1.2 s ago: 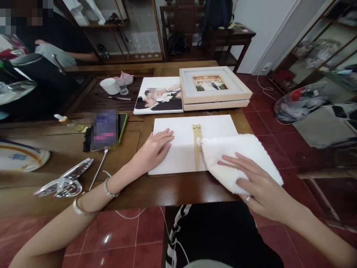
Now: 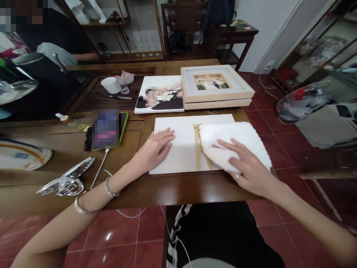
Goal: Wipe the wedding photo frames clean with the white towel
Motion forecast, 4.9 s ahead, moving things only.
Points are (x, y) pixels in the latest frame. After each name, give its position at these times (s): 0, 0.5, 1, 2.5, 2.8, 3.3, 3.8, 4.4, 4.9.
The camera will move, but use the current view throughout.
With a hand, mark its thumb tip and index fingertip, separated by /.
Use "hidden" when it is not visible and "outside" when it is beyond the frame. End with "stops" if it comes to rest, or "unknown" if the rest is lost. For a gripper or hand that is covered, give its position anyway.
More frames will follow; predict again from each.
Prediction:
white fluffy towel: (234, 146) (234, 150) (218, 125) (209, 127) (215, 163) (204, 130) (203, 128) (211, 173) (203, 126)
right hand: (232, 169)/(231, 176) (227, 168)/(230, 175) (205, 136)/(204, 139) (204, 145)/(197, 145) (211, 191)/(206, 194) (204, 150)/(196, 148) (196, 148)/(186, 144) (201, 205)/(195, 200) (197, 143)/(187, 138)

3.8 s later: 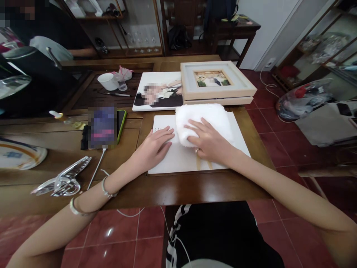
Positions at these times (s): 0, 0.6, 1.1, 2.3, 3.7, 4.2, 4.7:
white fluffy towel: (203, 126) (211, 172) (203, 124) (206, 122) (246, 127) (259, 166) (237, 117)
right hand: (196, 146)/(186, 142) (200, 205)/(195, 199) (197, 141)/(187, 136) (195, 130)/(198, 136) (242, 143)/(247, 149) (267, 192)/(278, 204) (230, 128)/(237, 133)

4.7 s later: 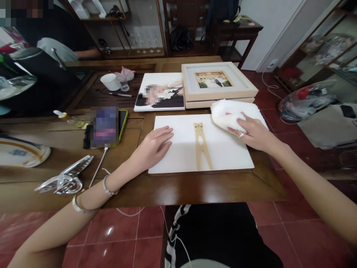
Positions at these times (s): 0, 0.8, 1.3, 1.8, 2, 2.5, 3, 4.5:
white fluffy towel: (238, 118) (252, 167) (233, 123) (243, 166) (241, 159) (226, 119) (239, 165) (218, 162)
right hand: (231, 129)/(237, 134) (252, 195)/(257, 206) (219, 131)/(221, 136) (239, 192)/(239, 203) (237, 184)/(239, 193) (216, 131)/(218, 136) (237, 193)/(239, 206) (221, 193)/(216, 200)

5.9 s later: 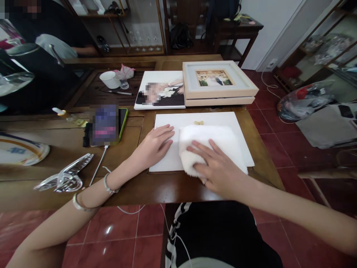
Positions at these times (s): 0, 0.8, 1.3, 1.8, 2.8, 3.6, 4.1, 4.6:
white fluffy towel: (211, 150) (201, 123) (193, 162) (208, 129) (223, 117) (245, 151) (232, 117) (246, 151)
left hand: (171, 141)/(177, 134) (171, 138)/(176, 126) (168, 134)/(173, 123) (171, 140)/(177, 136) stops
right hand: (203, 173)/(192, 171) (193, 138)/(182, 134) (199, 193)/(192, 198) (206, 144)/(207, 150) (212, 122)/(226, 127) (252, 175)/(240, 174) (222, 122)/(236, 126) (241, 173)/(258, 181)

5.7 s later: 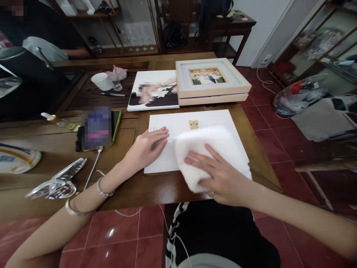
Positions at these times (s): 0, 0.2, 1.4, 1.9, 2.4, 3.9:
white fluffy towel: (211, 156) (205, 159) (201, 169) (194, 123) (186, 163) (233, 119)
left hand: (166, 141)/(171, 136) (166, 141)/(172, 136) (165, 140)/(171, 135) (159, 132)/(163, 119) (158, 131)/(165, 124) (165, 141)/(171, 139)
right hand: (206, 184)/(201, 189) (205, 187)/(201, 191) (191, 199)/(184, 195) (180, 139)/(172, 135) (187, 193)/(180, 196) (225, 127)/(242, 131)

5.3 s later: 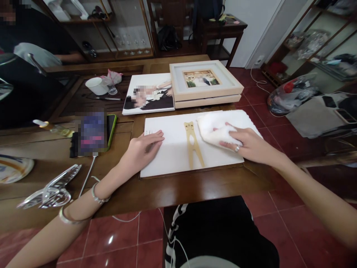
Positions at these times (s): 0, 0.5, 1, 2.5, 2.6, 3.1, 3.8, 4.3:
white fluffy towel: (228, 130) (235, 149) (223, 119) (195, 153) (194, 170) (192, 122) (179, 165) (194, 126)
left hand: (161, 143)/(166, 141) (161, 143)/(166, 141) (161, 143)/(165, 141) (160, 143)/(167, 141) (160, 143)/(166, 141) (161, 141)/(166, 133) (149, 133)/(159, 126) (161, 143)/(166, 139)
right hand: (221, 144)/(236, 148) (233, 170)/(243, 174) (207, 122)/(223, 128) (184, 180)/(178, 179) (185, 198)/(180, 199) (181, 137)/(176, 134) (177, 193)/(171, 196) (188, 143)/(191, 146)

